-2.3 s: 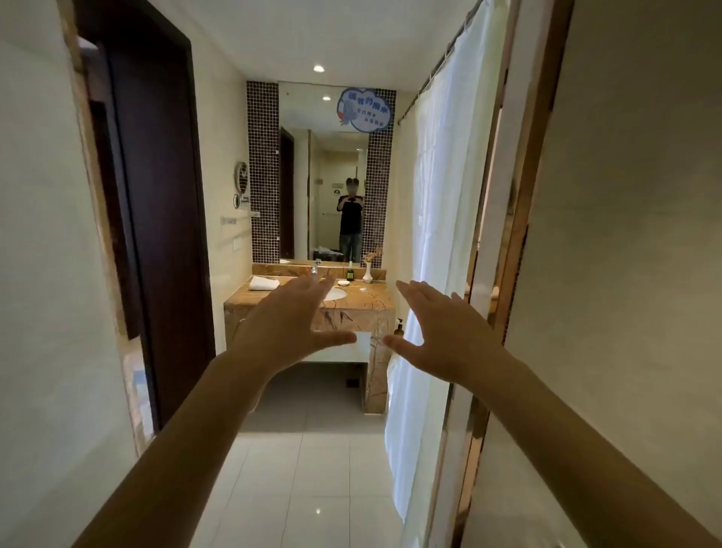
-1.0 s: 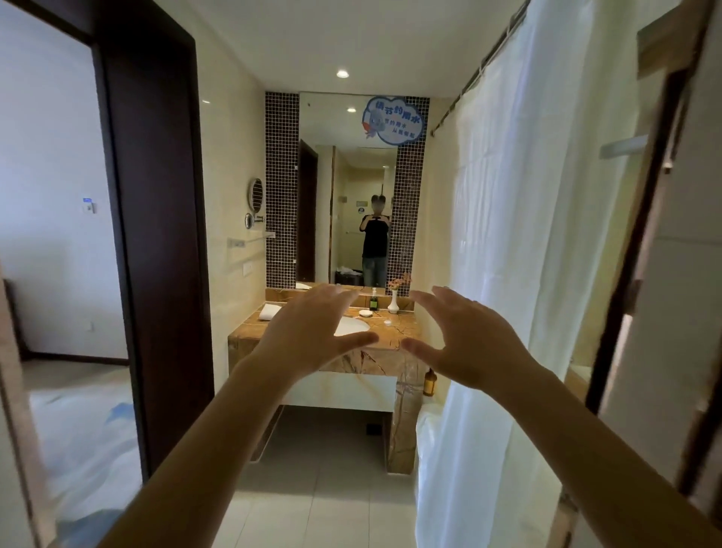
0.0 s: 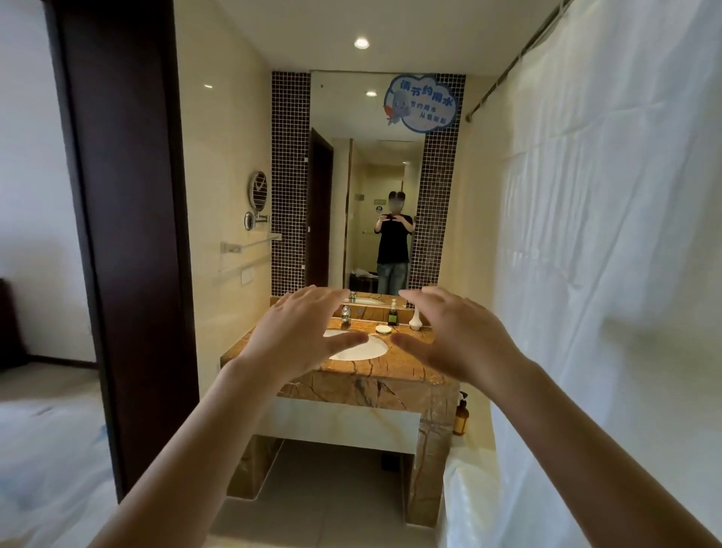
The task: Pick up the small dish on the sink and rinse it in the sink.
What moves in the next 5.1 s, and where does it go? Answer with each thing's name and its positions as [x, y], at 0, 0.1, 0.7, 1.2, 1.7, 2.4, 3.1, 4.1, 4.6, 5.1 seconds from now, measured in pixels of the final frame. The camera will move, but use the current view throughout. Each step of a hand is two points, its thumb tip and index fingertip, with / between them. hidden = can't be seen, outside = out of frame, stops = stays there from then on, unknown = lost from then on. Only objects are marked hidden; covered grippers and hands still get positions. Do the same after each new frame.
left hand: [370, 337]/[350, 281] [368, 326]/[349, 277] [351, 289]/[340, 258] [328, 266]/[323, 244] [331, 256]/[327, 241] [334, 243]/[331, 231] [333, 238]/[332, 226] [348, 237]/[345, 229] [355, 242]/[354, 235] [373, 281]/[373, 278]
right hand: [387, 332]/[400, 283] [384, 323]/[396, 279] [363, 293]/[373, 260] [337, 267]/[351, 245] [339, 257]/[351, 241] [339, 244]/[347, 230] [337, 235]/[345, 226] [353, 236]/[359, 228] [359, 239]/[366, 233] [377, 278]/[384, 275]

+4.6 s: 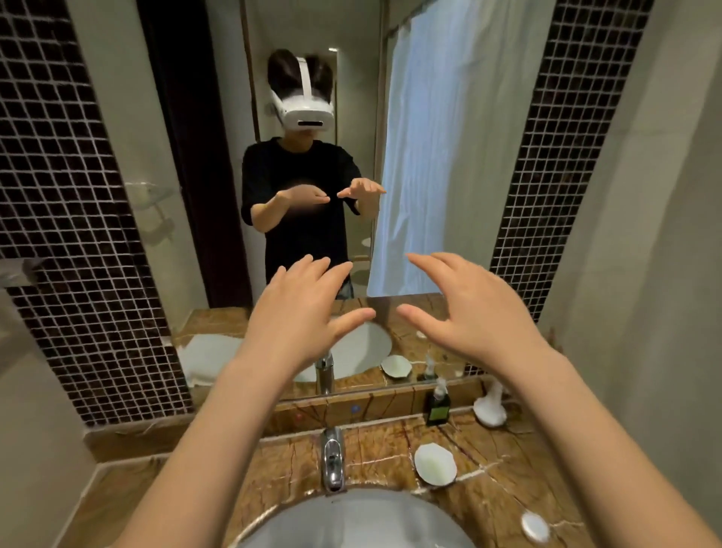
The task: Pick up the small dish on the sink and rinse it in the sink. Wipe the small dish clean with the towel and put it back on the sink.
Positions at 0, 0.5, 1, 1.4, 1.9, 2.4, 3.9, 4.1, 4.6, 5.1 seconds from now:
small white scalloped dish: [434, 464] [434, 464] [434, 464] [433, 465] [429, 468] [367, 538] outside [280, 536] [251, 536] [229, 540]
left hand: [374, 308]/[348, 256] [439, 415]/[416, 377] [441, 481]/[422, 455] [437, 487]/[419, 457] [425, 489]/[406, 464] outside/[321, 535] outside outside/[187, 524] outside/[166, 547] [210, 545]/[217, 524]
right hand: [399, 303]/[409, 249] [448, 398]/[454, 365] [446, 476]/[451, 449] [456, 463]/[459, 455] [450, 471]/[443, 472] [392, 533]/[385, 531] outside outside [269, 543]/[265, 541] outside

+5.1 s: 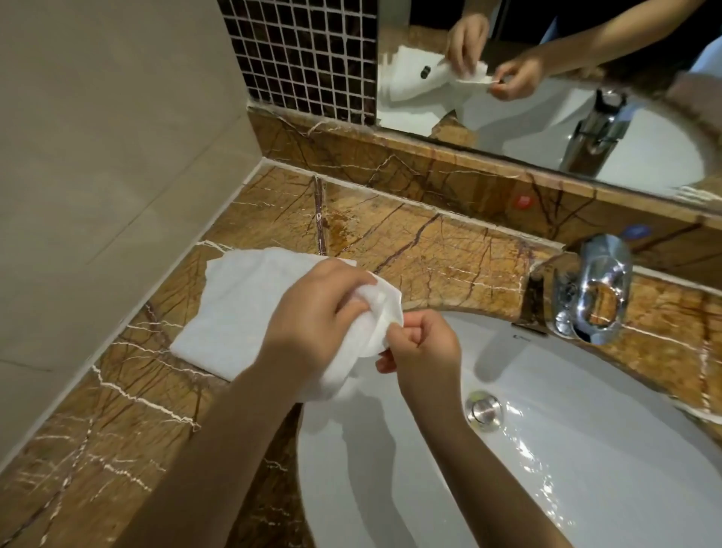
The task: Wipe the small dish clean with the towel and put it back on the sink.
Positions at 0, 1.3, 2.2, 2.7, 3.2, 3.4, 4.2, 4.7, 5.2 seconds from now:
small white scalloped dish: [381, 307] [346, 268] [273, 264] [284, 263] [325, 270] [307, 251] [333, 287] [316, 301] [317, 286]
white hand towel: [269, 314] [253, 314] [363, 308] [315, 343] [345, 347] [343, 358] [342, 365] [346, 347] [341, 365]
left hand: [362, 301]/[378, 282] [290, 298]/[311, 308] [249, 268]/[260, 273] [279, 276]/[282, 300] [310, 284]/[318, 304] [284, 259]/[299, 269] [295, 296]/[316, 280] [311, 292]/[305, 321] [296, 279]/[313, 285]
right hand: [394, 332]/[393, 335] [385, 279]/[378, 277] [414, 283]/[421, 287] [320, 296]/[299, 275] [372, 328]/[335, 322] [402, 357]/[355, 312] [373, 308]/[372, 294] [376, 279]/[366, 284] [374, 304]/[361, 279]

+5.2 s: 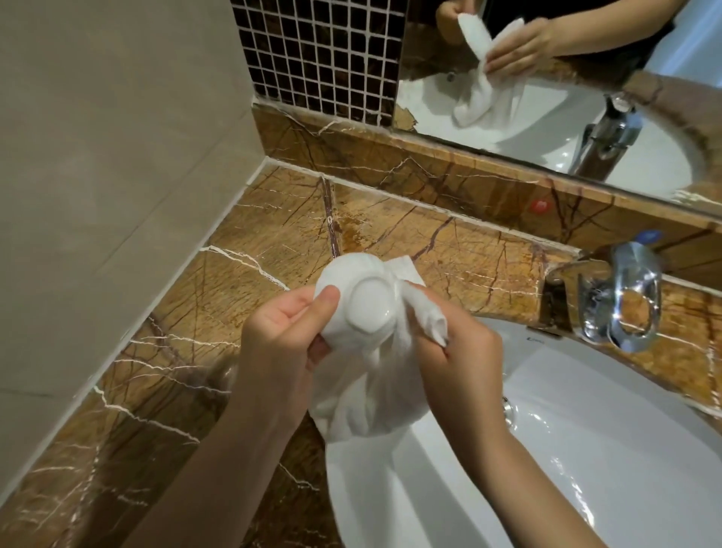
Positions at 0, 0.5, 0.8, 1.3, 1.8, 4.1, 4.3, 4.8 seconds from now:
small white scalloped dish: [357, 301] [363, 330] [383, 334] [379, 283] [394, 305] [234, 269] [233, 267] [327, 254]
white hand towel: [375, 379] [382, 396] [380, 397] [378, 366] [391, 372] hidden [244, 287] [244, 287]
left hand: [336, 294]/[350, 299] [341, 293]/[383, 301] [358, 312]/[380, 315] [380, 300]/[394, 323] [376, 335]/[395, 311] [177, 292]/[204, 258] [178, 292]/[208, 261] [282, 259]/[303, 237]
right hand: [416, 318]/[404, 293] [409, 310]/[395, 304] [417, 307]/[410, 301] [420, 324]/[408, 346] [448, 294]/[431, 296] unknown

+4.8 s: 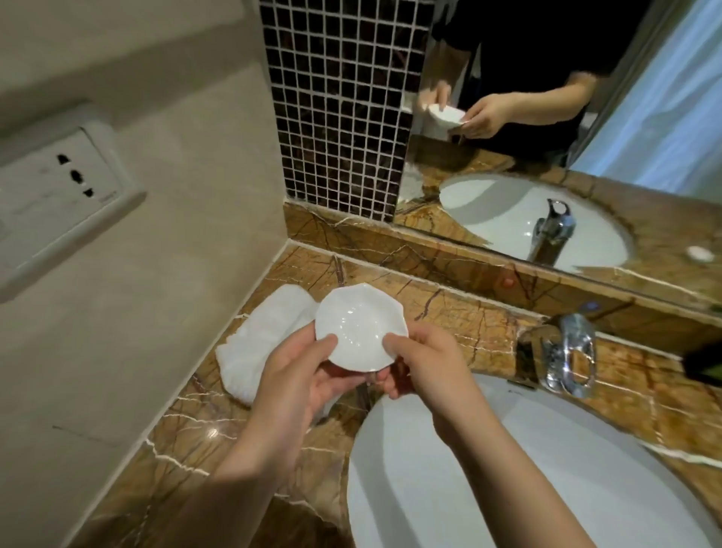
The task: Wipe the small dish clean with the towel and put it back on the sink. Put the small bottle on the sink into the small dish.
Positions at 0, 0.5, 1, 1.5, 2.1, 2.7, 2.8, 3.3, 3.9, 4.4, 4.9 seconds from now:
small white scalloped dish: [360, 328] [629, 390] outside [672, 413] [658, 404] [679, 407] stops
left hand: [332, 333]/[345, 317] [611, 381]/[592, 312] outside outside/[706, 394] outside/[687, 386] outside outside outside outside outside outside
right hand: [388, 342]/[374, 353] [668, 415]/[652, 418] outside [712, 430]/[696, 406] [699, 418]/[707, 396] outside outside outside outside outside outside

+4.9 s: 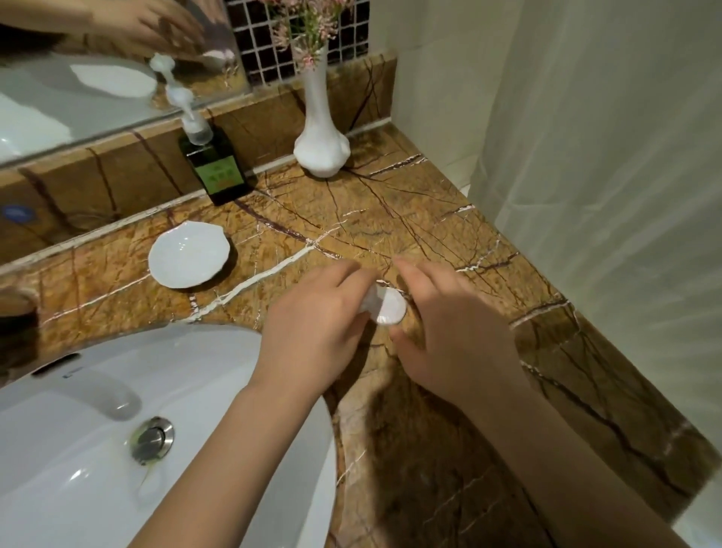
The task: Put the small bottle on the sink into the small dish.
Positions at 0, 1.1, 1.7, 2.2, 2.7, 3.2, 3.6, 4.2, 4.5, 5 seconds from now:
small clear jar: [372, 303] [177, 269] [204, 248] [196, 257] [196, 257] [196, 257] [196, 257] [196, 257] hidden hidden
round silvery-white jar lid: [389, 305] [304, 309] [256, 274] [237, 255] [179, 247] [179, 251] [176, 249] [176, 249] hidden hidden
left hand: [361, 314]/[374, 276] [187, 278]/[175, 243] [217, 259]/[187, 245] [174, 244]/[152, 231] [114, 262]/[107, 249] [99, 264]/[105, 255] outside outside outside unknown
right hand: [391, 326]/[397, 256] [291, 329]/[286, 285] [248, 292]/[227, 252] [226, 271]/[208, 229] [175, 259]/[161, 222] [178, 264]/[169, 227] [66, 115]/[77, 43] outside outside unknown

